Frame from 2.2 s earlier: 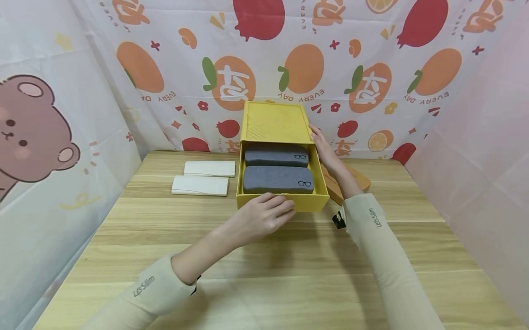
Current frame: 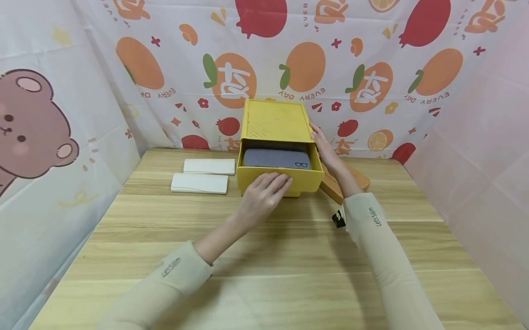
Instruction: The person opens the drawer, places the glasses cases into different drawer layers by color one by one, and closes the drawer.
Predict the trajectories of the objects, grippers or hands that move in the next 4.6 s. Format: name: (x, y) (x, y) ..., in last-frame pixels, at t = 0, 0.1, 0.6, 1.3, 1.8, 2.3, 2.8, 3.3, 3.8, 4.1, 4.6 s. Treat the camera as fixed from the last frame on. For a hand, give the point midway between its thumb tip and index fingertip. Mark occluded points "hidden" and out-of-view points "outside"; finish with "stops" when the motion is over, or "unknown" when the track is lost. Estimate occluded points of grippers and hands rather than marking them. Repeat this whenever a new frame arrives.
yellow drawer with white handle: (279, 174) (279, 173) (279, 166) (278, 159) (278, 155) stops
left hand: (274, 182) (274, 179) (273, 171) (271, 162) (271, 156) (270, 155) (270, 154) (271, 158) (265, 172) stops

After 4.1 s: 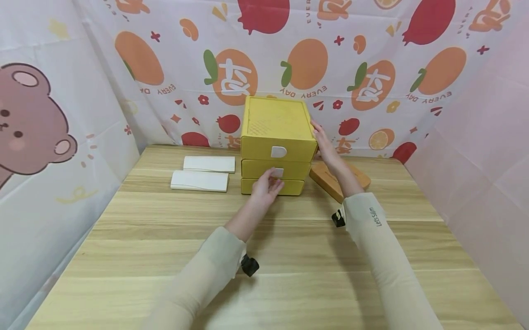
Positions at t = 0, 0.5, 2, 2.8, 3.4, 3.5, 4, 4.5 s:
yellow drawer with white handle: (278, 170) (277, 170) (277, 182) (276, 190) stops
left hand: (261, 168) (262, 168) (265, 189) (263, 206) (264, 215) (265, 216) (263, 217) (279, 230)

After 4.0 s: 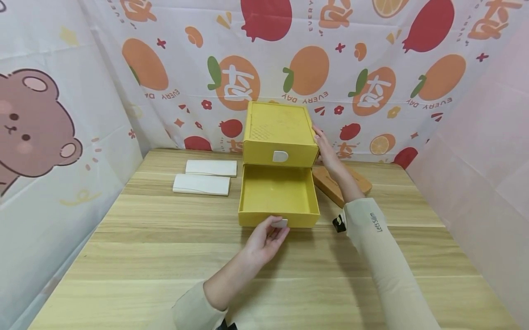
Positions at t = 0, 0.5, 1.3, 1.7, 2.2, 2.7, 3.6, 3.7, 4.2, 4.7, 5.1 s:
white glasses case: (202, 184) (202, 184) (202, 184) (202, 184) (202, 184) (205, 185) (210, 190) (210, 190) (211, 189) (212, 184) (213, 177)
left hand: (265, 220) (280, 233) (230, 162) (210, 146) (200, 163) (198, 182) (198, 189) (198, 190) (197, 189) (197, 184) (193, 178)

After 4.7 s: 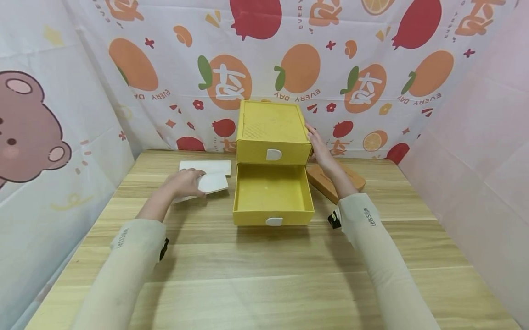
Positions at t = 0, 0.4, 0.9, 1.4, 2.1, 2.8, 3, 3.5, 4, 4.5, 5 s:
white glasses case: (202, 185) (200, 178) (199, 173) (210, 170) (255, 177) (276, 182) (276, 183) (272, 187) (272, 188) (272, 187) (272, 182)
left hand: (190, 185) (186, 179) (188, 175) (199, 172) (245, 179) (265, 184) (264, 186) (263, 189) (262, 188) (255, 192) (254, 181)

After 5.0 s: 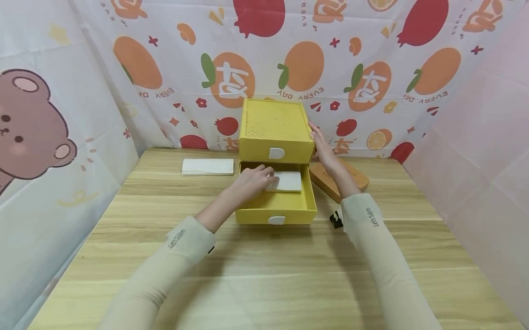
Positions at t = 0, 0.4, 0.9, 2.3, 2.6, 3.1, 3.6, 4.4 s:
white glasses case: (208, 167) (208, 167) (208, 167) (209, 166) (209, 166) (210, 166) (210, 167) (210, 180)
left hand: (257, 180) (258, 176) (257, 175) (183, 168) (184, 169) (183, 168) (185, 168) (186, 175)

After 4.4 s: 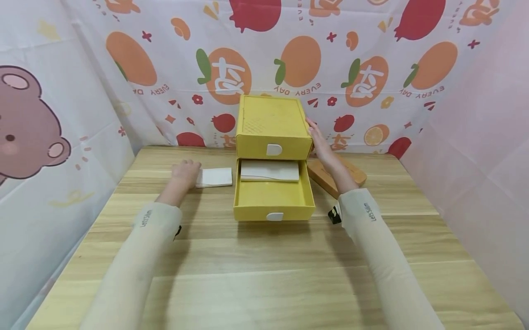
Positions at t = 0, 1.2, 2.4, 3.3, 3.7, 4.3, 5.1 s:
white glasses case: (207, 178) (209, 186) (205, 173) (231, 168) (259, 171) (284, 185) (277, 195)
left hand: (183, 173) (196, 187) (194, 174) (223, 171) (251, 173) (276, 186) (266, 194)

